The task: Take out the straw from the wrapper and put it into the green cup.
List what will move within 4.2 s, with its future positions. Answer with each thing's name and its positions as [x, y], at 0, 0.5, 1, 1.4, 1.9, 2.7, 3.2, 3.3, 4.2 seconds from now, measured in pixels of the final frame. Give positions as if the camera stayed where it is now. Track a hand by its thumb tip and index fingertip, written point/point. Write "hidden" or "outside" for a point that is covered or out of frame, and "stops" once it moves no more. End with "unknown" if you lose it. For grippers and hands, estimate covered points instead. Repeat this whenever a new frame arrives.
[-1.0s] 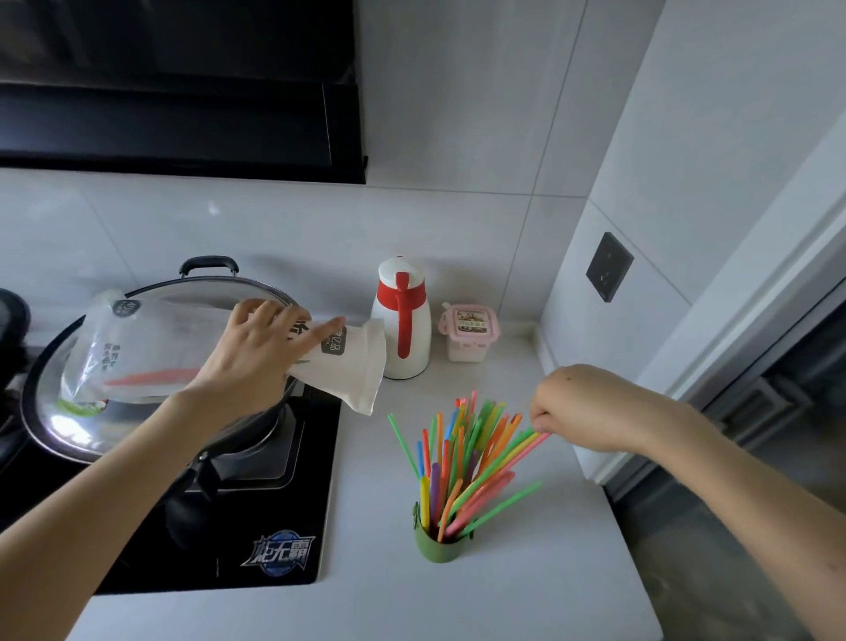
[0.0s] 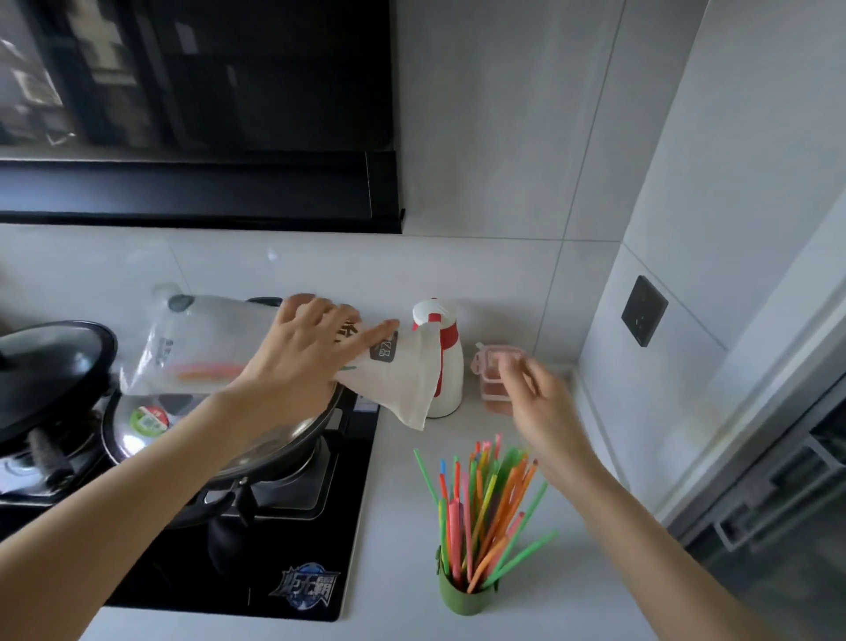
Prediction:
white plastic straw wrapper: [271, 354] [305, 244] [282, 310] [258, 341] [278, 358] [362, 219] [347, 215] [327, 217] [365, 333]
orange straw: hidden [327, 295] [382, 346] [559, 380] [483, 497] hidden hidden hidden hidden
pink straw: [231, 374] [285, 256] [260, 313] [231, 357] [248, 374] [343, 208] [384, 274] [387, 295] [473, 513]
left hand: [320, 370]/[389, 318] [343, 335]/[434, 334] [331, 337]/[411, 310] [299, 358]/[368, 324] [306, 378]/[379, 346] [339, 317]/[444, 323] [324, 302]/[411, 288] [323, 305]/[404, 281] [404, 307]/[383, 294]
right hand: [502, 355]/[486, 358] [412, 365]/[400, 354] [467, 368]/[464, 368] [607, 357]/[613, 350] [468, 501]/[470, 492] [419, 317]/[397, 319] [413, 361]/[411, 355] [436, 375]/[427, 363] [474, 455]/[488, 462]

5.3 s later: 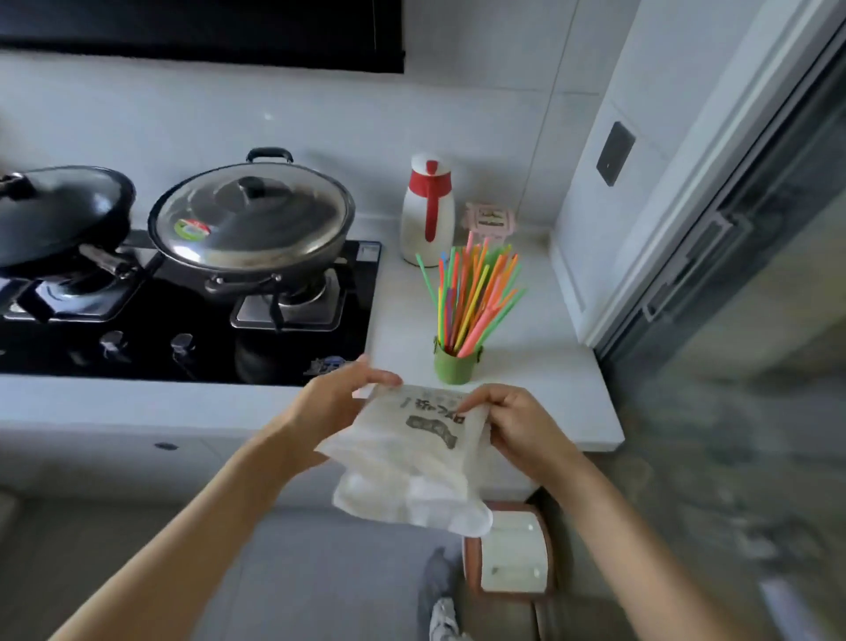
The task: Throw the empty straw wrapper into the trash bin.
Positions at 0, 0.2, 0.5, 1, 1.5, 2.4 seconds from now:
white plastic straw wrapper: [412, 452] [436, 499] [511, 536] [530, 514] [505, 528] hidden
cream trash bin lid: [513, 551] [513, 551] [513, 551] [513, 551] [522, 591] [509, 546]
left hand: [384, 385]/[400, 384] [421, 480]/[426, 442] [481, 509]/[479, 472] [482, 543]/[482, 531] [492, 565]/[492, 557] [486, 554]/[490, 534]
right hand: [480, 415]/[454, 413] [510, 464]/[482, 445] [547, 521]/[541, 502] [562, 522]/[561, 513] [531, 526]/[519, 519] [531, 537]/[518, 525]

